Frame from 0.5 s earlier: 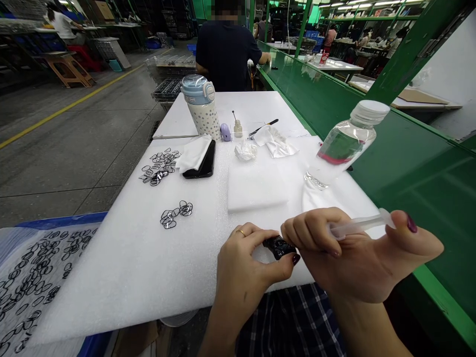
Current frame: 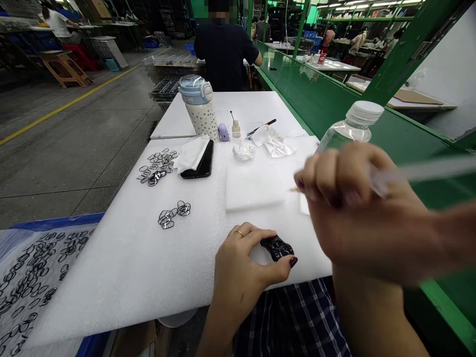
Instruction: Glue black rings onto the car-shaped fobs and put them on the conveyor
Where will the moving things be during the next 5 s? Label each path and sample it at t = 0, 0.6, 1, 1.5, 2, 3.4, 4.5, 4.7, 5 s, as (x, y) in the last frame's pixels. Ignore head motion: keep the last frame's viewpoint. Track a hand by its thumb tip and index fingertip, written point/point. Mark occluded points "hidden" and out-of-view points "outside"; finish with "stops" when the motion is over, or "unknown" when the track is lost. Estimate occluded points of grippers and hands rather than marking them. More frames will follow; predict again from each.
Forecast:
black car-shaped fob: (278, 248) (274, 256) stops
clear glue syringe: (290, 197) (253, 174) stops
white wiping cloth: (304, 203) (312, 208) (323, 214) (342, 215) (393, 238) (304, 253) (294, 237) (276, 251) (271, 253)
small black ring: hidden hidden hidden hidden (165, 219) (259, 251) (255, 256) (259, 257) (258, 258)
left hand: (286, 259)/(279, 239) (276, 274)/(278, 241) (284, 288)/(275, 240) (165, 228)/(171, 223) (164, 232)/(168, 235) (258, 248)/(264, 242) (258, 255)/(258, 249) (259, 260)/(256, 251) (261, 260)/(259, 253)

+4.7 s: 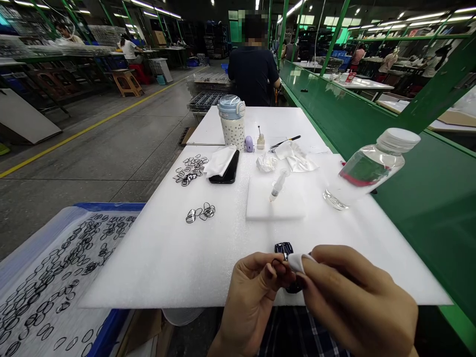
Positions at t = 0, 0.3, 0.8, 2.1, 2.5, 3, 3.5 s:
white wiping cloth: (298, 263) (292, 264) (317, 260) (311, 265) (312, 266) (307, 277) (307, 263)
small black ring: (280, 266) (279, 267) (276, 265) (287, 262) (288, 263) (291, 267) (292, 267)
left hand: (281, 268)/(278, 259) (283, 269)/(280, 262) (280, 266)/(278, 258) (286, 273)/(289, 253) (282, 271)/(290, 255) (294, 289)/(299, 252) (292, 287)/(299, 254)
right hand: (313, 273)/(302, 267) (302, 276)/(290, 267) (327, 275)/(316, 265) (306, 269)/(300, 267) (304, 268)/(298, 266) (315, 286)/(306, 274) (311, 275)/(303, 263)

